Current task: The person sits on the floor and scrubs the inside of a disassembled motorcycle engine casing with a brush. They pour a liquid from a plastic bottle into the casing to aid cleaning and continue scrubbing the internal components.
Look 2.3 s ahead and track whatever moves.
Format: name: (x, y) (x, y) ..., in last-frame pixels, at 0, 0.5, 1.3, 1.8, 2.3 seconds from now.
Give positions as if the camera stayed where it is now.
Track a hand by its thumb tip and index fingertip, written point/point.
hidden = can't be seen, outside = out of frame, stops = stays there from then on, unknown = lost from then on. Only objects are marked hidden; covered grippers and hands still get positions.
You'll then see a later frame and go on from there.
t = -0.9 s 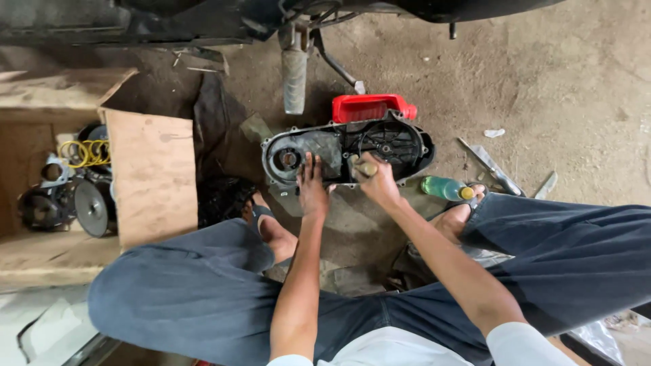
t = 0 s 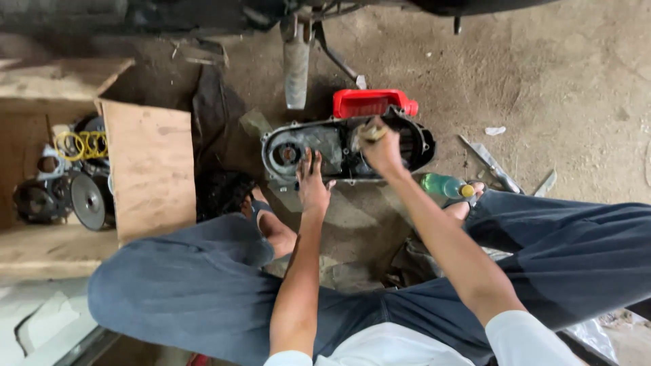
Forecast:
wooden-handled cleaning brush: (368, 134) (367, 121) (356, 128) (357, 145) (349, 155)
right hand: (358, 136)/(363, 130) (360, 134)/(364, 122) (346, 142)/(349, 131) (354, 147)/(349, 140) (352, 162)/(345, 150)

